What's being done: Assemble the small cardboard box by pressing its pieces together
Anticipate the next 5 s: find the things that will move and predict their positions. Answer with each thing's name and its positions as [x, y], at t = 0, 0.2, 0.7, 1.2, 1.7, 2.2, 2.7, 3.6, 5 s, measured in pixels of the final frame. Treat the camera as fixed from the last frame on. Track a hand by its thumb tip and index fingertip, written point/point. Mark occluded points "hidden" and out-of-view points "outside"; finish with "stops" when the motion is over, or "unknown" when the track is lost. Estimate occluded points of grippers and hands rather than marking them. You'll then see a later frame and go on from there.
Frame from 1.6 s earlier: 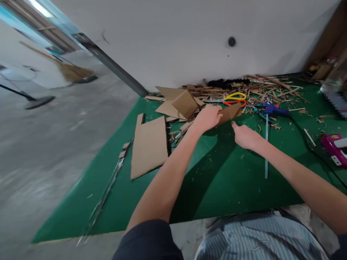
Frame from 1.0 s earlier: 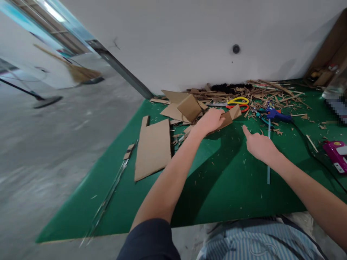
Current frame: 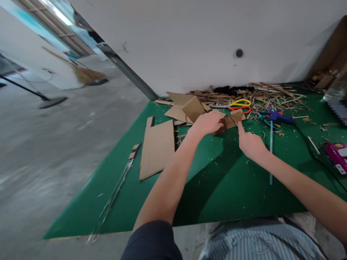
right hand: [245, 139]/[239, 123] [246, 139]/[239, 122] [247, 140]/[240, 123] [246, 138]/[240, 123] [247, 141]/[239, 123] [243, 138]/[237, 120] [240, 133]/[235, 118] [244, 137]/[237, 122] [244, 134]/[237, 122]

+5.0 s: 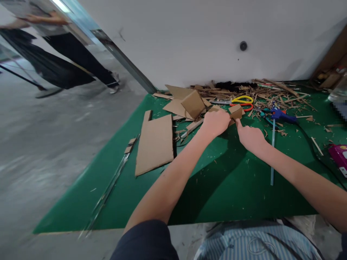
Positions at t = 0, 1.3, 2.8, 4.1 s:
utility knife: [235, 121] [239, 128] [244, 133] [241, 124]
right hand: [246, 133]/[238, 120] [250, 139]/[241, 125] [258, 145]/[246, 130] [252, 141]/[245, 122]

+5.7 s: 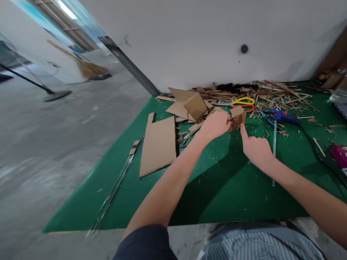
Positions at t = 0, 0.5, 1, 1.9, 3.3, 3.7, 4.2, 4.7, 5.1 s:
utility knife: [239, 126] [238, 126] [235, 124] [238, 126] [239, 128] [240, 130] [241, 133] [242, 135] [243, 136]
right hand: [251, 144]/[242, 125] [249, 142]/[241, 123] [245, 136]/[238, 120] [248, 143]/[240, 125] [248, 140]/[240, 126] [251, 144]/[243, 129] [253, 145]/[244, 131] [254, 148]/[245, 133] [255, 148]/[245, 134]

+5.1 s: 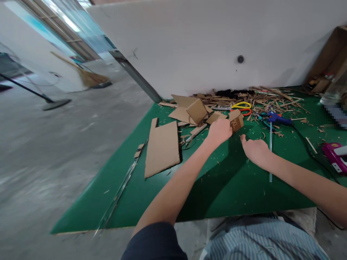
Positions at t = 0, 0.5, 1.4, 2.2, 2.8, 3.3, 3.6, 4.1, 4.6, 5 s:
cardboard piece printed XL: [236, 123] [237, 123] [236, 123] [237, 123] [221, 103] [234, 111] [243, 120] [242, 124] stops
utility knife: [241, 137] [241, 138] [239, 134] [243, 137] [242, 132] [254, 123] [256, 120] [260, 118] [246, 126] [246, 126]
left hand: [230, 128]/[227, 129] [231, 129]/[228, 129] [231, 130]/[228, 129] [232, 131]/[230, 131] [222, 110]/[220, 113] [242, 120]/[239, 116] [245, 124]/[242, 116] [238, 129]/[235, 125] [239, 124]/[238, 124] [239, 124]/[238, 127]
right hand: [252, 147]/[243, 135] [253, 148]/[243, 136] [251, 143]/[241, 132] [257, 147]/[244, 135] [255, 143]/[244, 130] [250, 126]/[252, 124] [251, 126]/[253, 125] [257, 124]/[256, 119] [250, 137]/[248, 124] [250, 137]/[248, 124]

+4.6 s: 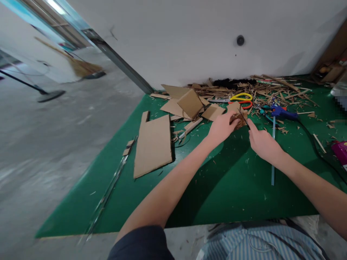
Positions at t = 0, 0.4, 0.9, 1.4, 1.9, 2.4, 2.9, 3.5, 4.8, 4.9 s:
utility knife: [246, 121] [246, 121] [247, 121] [246, 121] [247, 122] [247, 125] [246, 123] [247, 125] [259, 118] [258, 120]
left hand: [238, 119]/[237, 119] [238, 119]/[237, 123] [238, 119]/[238, 123] [240, 120]/[239, 123] [240, 120]/[240, 122] [239, 118]/[239, 120] [240, 119]/[239, 121] [240, 119]/[239, 122] [237, 114]/[236, 108] [236, 115]/[237, 109]
right hand: [250, 134]/[249, 119] [251, 134]/[249, 119] [251, 133]/[250, 120] [250, 130]/[248, 119] [250, 129]/[247, 122] [249, 134]/[248, 124] [250, 133]/[248, 123] [251, 135]/[248, 126] [255, 120]/[252, 117] [255, 121]/[252, 119]

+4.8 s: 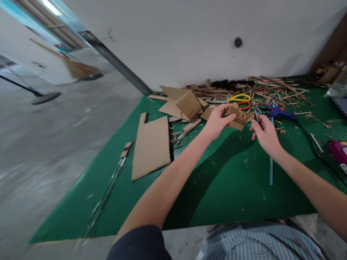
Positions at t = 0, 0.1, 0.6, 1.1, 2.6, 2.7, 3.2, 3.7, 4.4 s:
utility knife: [258, 118] [256, 121] [245, 126] [242, 126] [243, 130] [245, 131] [245, 131] [246, 133] [256, 119]
left hand: [235, 115]/[235, 108] [235, 115]/[236, 110] [235, 125]/[234, 124] [236, 124]/[235, 123] [236, 124]/[235, 125] [236, 125]/[235, 125] [236, 124]/[234, 125] [235, 123]/[233, 125] [237, 120]/[234, 121]
right hand: [253, 121]/[250, 117] [254, 121]/[250, 119] [250, 137]/[247, 123] [251, 139]/[244, 123] [252, 140]/[247, 127] [253, 142]/[248, 128] [252, 141]/[247, 128] [256, 147]/[249, 132] [256, 130]/[253, 120]

